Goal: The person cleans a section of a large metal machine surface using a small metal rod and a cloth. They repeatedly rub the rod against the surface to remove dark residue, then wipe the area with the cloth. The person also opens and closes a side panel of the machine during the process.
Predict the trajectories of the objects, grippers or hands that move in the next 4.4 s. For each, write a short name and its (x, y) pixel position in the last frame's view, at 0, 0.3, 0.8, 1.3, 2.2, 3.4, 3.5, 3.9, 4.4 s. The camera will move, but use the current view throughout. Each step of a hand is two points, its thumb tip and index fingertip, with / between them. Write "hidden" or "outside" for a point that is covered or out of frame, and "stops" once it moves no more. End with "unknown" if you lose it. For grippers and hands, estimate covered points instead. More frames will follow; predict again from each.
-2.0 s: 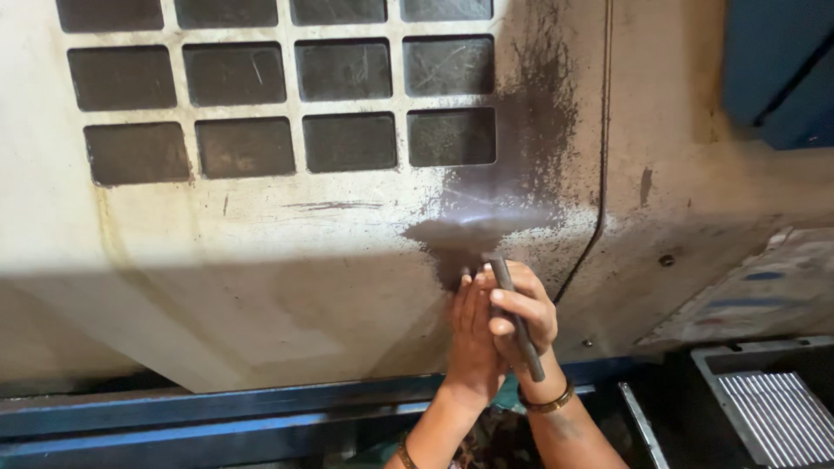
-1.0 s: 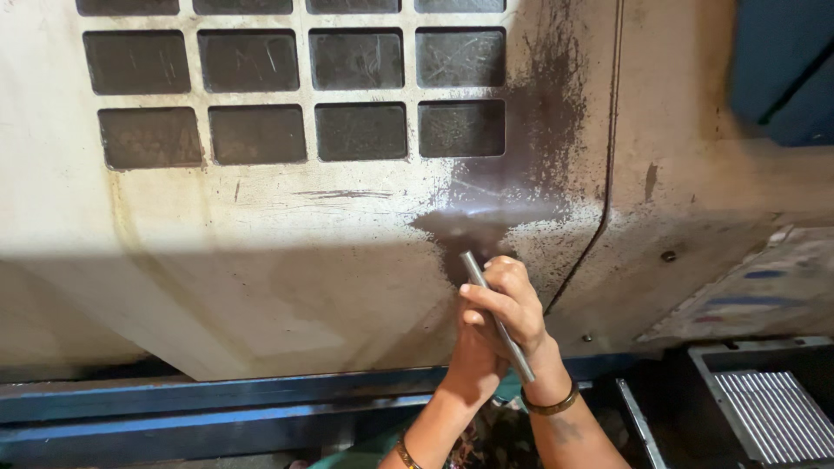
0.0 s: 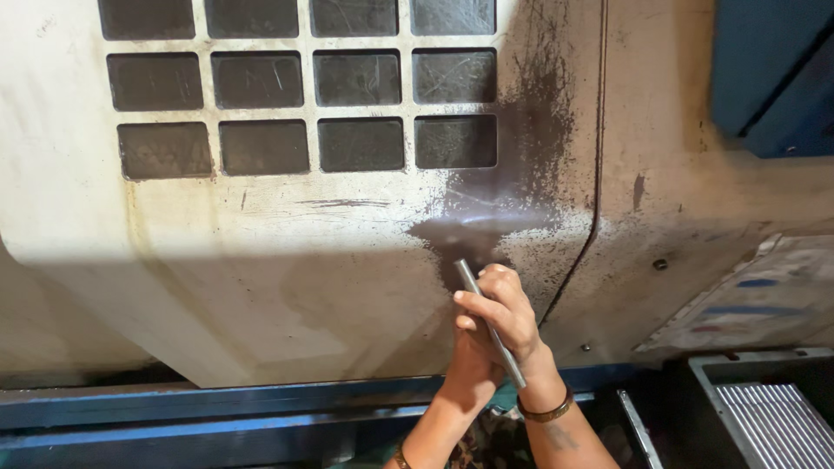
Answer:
left hand: (517, 323)/(502, 303) (514, 329)/(503, 304) (514, 336)/(510, 310) stops

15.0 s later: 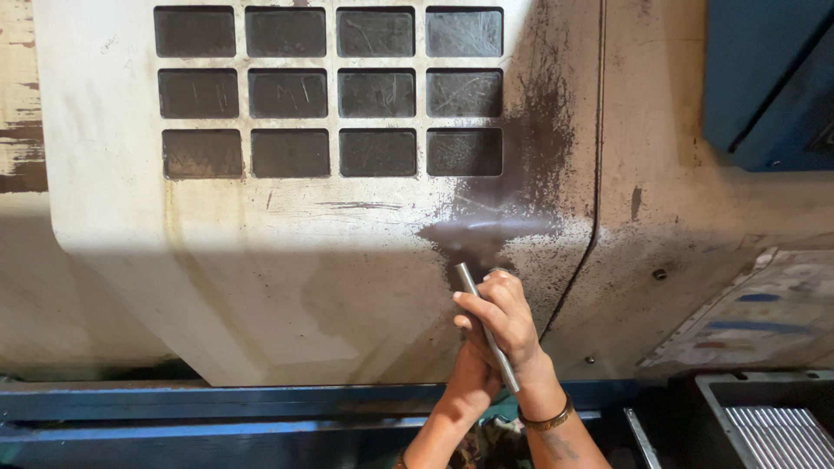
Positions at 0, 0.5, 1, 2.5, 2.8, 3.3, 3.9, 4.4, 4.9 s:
left hand: (511, 351)/(504, 319) (509, 353)/(504, 321) (509, 348)/(504, 322) (507, 353)/(505, 324) (506, 356)/(506, 326) (506, 356)/(508, 329) (504, 353)/(503, 322) (504, 352)/(501, 316) (501, 349)/(487, 310)

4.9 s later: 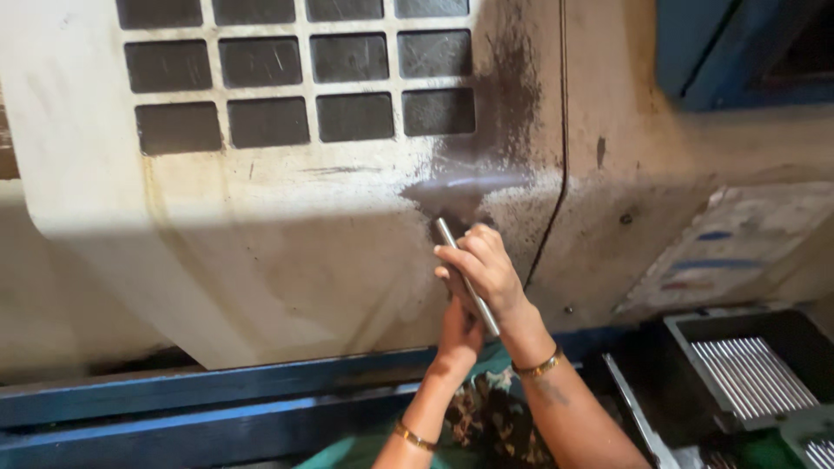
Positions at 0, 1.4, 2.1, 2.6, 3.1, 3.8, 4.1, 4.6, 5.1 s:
metal rod: (468, 278) (590, 262) (458, 181) (426, 163) (428, 154) (424, 135) (418, 133) (410, 131) (412, 130)
metal rod with machined tip: hidden hidden (434, 122) (434, 122) (450, 118) (441, 136) (473, 127) (448, 131) (448, 128)
sliding machine door with grid window: (315, 164) (271, 156) (233, 150) (222, 152) (212, 160) stops
left hand: (487, 305)/(472, 270) (391, 300)/(382, 274) (371, 211)/(311, 170) (366, 214)/(353, 175) stops
right hand: (434, 270)/(440, 250) (530, 264)/(503, 253) (446, 150)/(429, 147) (431, 136)/(421, 130) (446, 132)/(428, 128) (433, 119)/(405, 135) (427, 133)/(425, 138) (388, 146)/(414, 132) (392, 149)/(417, 131)

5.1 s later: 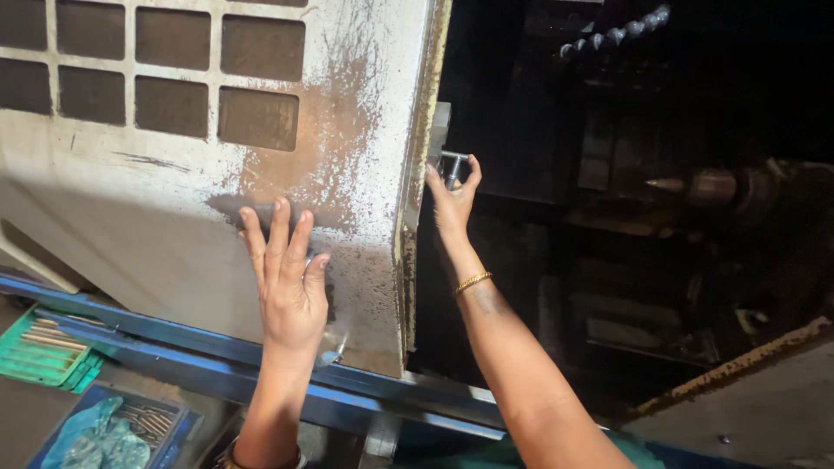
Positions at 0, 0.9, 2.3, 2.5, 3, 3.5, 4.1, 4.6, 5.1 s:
metal rod: (453, 155) (450, 157) (421, 151) hidden hidden hidden hidden hidden hidden
metal rod with machined tip: (455, 172) (450, 184) outside outside outside (498, 423) (461, 438) (446, 449) (447, 433)
sliding machine door with grid window: (219, 162) (219, 162) (294, 183) (313, 180) (362, 193) (348, 193) stops
left hand: (326, 253)/(312, 216) (318, 254)/(304, 220) (300, 298)/(270, 244) (328, 315)/(301, 264) (440, 336)/(418, 293) (463, 394)/(471, 357) (476, 453)/(470, 433) outside/(455, 442) (479, 437)/(451, 427)
right hand: (431, 171)/(470, 155) (422, 171)/(464, 154) outside outside outside (530, 431)/(528, 402) (493, 451)/(498, 424) (485, 463)/(481, 433) (492, 449)/(490, 421)

